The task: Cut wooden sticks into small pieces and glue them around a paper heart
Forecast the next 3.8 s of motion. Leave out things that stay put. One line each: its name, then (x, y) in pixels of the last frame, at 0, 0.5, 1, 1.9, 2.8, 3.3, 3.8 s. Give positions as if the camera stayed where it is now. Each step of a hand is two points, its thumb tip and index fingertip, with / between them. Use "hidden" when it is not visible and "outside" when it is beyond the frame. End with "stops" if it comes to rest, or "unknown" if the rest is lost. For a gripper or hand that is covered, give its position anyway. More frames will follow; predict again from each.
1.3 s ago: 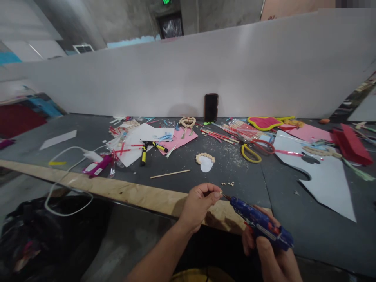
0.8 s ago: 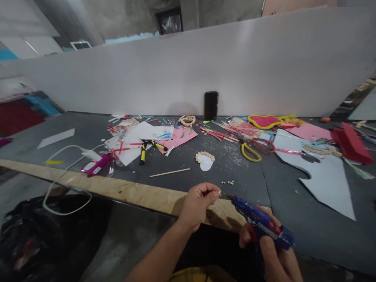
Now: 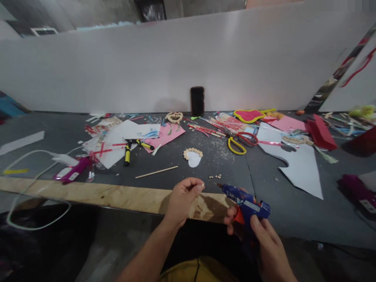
blue hot glue gun: (247, 204) (247, 212) (278, 176) (284, 186) (285, 189) (277, 193) (269, 193)
small wooden stick piece: (203, 186) (205, 187) (209, 177) hidden hidden hidden hidden
left hand: (204, 184)/(202, 185) (205, 185)/(204, 186) (208, 175)/(210, 178) (231, 172)/(239, 169) (264, 184)/(264, 181) (265, 190)/(275, 189) (255, 192)/(254, 193)
right hand: (249, 213)/(239, 200) (254, 220)/(246, 196) (279, 182)/(286, 169) (340, 229)/(329, 222) (294, 202)/(287, 189) (280, 206)/(275, 191) (272, 211)/(270, 193)

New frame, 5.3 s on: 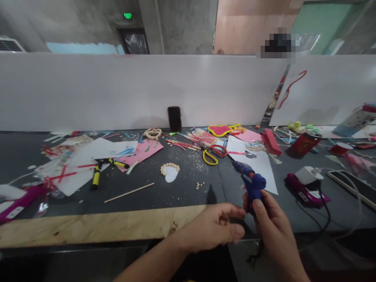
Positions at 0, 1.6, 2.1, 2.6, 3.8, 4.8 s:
blue hot glue gun: (252, 183) (186, 189) (190, 189) (199, 193) (211, 199) (204, 209)
long translucent glue stick: hidden (218, 115) (226, 179) (256, 212) (264, 232) (258, 236)
left hand: (249, 233)/(249, 218) (197, 194)/(198, 192) (200, 192)/(199, 187) (210, 201)/(203, 193) (219, 218)/(213, 203) (220, 220)/(214, 212)
right hand: (254, 200)/(250, 189) (221, 118)/(220, 116) (238, 187)/(226, 173) (246, 219)/(234, 200) (237, 215)/(231, 207) (237, 231)/(230, 225)

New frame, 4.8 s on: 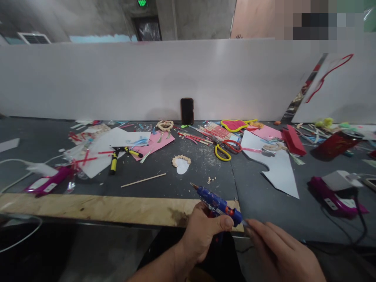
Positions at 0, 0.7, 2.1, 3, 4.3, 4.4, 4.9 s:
blue hot glue gun: (219, 206) (219, 205) (252, 190) (244, 191) (232, 195) stops
long translucent glue stick: (282, 243) (280, 246) (307, 217) (296, 214) (272, 205) stops
left hand: (237, 220)/(229, 210) (237, 218)/(229, 210) (203, 186)/(206, 181) (204, 184)/(205, 185) (203, 183)/(202, 181) stops
right hand: (256, 234)/(246, 226) (260, 236)/(250, 227) (246, 199)/(242, 196) (243, 202)/(234, 200) (236, 206)/(227, 208) stops

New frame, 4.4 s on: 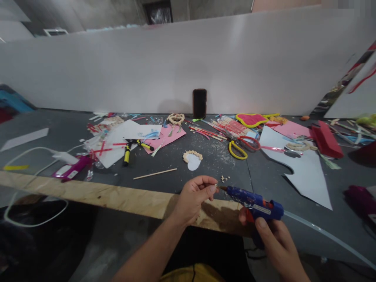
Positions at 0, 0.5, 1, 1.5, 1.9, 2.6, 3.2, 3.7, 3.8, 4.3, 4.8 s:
blue hot glue gun: (258, 205) (257, 206) (271, 191) (265, 177) stops
long translucent glue stick: (329, 236) (330, 236) (348, 242) (334, 186) (336, 192) stops
small wooden stick piece: (217, 186) (216, 187) (213, 189) (206, 195) (207, 199) (208, 200) (215, 208) stops
small wooden stick piece: hidden hidden hidden hidden hidden (230, 187) (218, 206) stops
left hand: (219, 186)/(216, 182) (217, 186)/(214, 184) (214, 186)/(211, 185) (207, 192)/(205, 192) (208, 196)/(206, 195) (208, 197)/(207, 196) (216, 207)/(214, 204) (216, 208)/(215, 206) (215, 206)/(214, 205) (215, 208)/(216, 208) (214, 210)/(215, 210)
right hand: (256, 216)/(244, 214) (254, 215)/(242, 215) (271, 198)/(258, 192) (274, 174)/(283, 191) (236, 177)/(233, 176) (233, 188)/(229, 187) (223, 212)/(218, 208) (224, 214)/(217, 205) (224, 212)/(220, 201) (221, 212)/(215, 210) (220, 213)/(215, 212)

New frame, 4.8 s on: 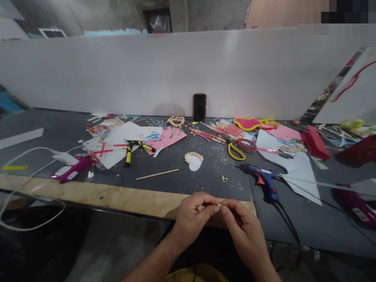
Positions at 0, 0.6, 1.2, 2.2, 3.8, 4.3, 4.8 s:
blue hot glue gun: (263, 175) (263, 175) (264, 174) (265, 188) (262, 188) (258, 197) (256, 197)
long translucent glue stick: (320, 184) (320, 184) (321, 184) (332, 199) (335, 221) (335, 227) (332, 225)
small wooden stick piece: (219, 205) (208, 193) (198, 187) (198, 187) (218, 180) stops
small wooden stick piece: (220, 205) (209, 193) (200, 187) (200, 187) (219, 180) stops
left hand: (217, 206)/(218, 206) (205, 192)/(208, 194) (194, 185)/(198, 183) (210, 179)/(209, 181) (219, 180)/(218, 182) (220, 182)/(219, 180) (221, 181)/(217, 179)
right hand: (223, 208)/(218, 208) (240, 200)/(237, 192) (260, 180)/(269, 189) (258, 197)/(256, 194) (257, 197)/(253, 188) (254, 207)/(249, 198) (253, 208)/(248, 200)

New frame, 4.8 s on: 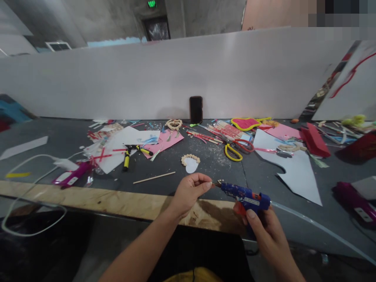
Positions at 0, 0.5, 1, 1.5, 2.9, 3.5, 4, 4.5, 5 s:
blue hot glue gun: (248, 198) (247, 198) hidden hidden (256, 179) stops
long translucent glue stick: (320, 226) (317, 223) hidden hidden (312, 203) stops
small wooden stick piece: (212, 184) (212, 185) (212, 186) (212, 185) (197, 194) (203, 196) (205, 199) (205, 200) (206, 202)
small wooden stick piece: (213, 184) (213, 185) (213, 186) (213, 185) (198, 194) (204, 197) (206, 199) (207, 200) (208, 202)
small wooden stick piece: hidden hidden hidden hidden (210, 185) (204, 197) (206, 199) (208, 201) (208, 202)
left hand: (214, 182)/(211, 180) (213, 183)/(210, 182) (212, 183)/(211, 182) (212, 183)/(210, 182) (196, 192)/(196, 192) (200, 194)/(201, 195) (203, 198)/(205, 198) (205, 199)/(205, 199) (205, 201)/(207, 202)

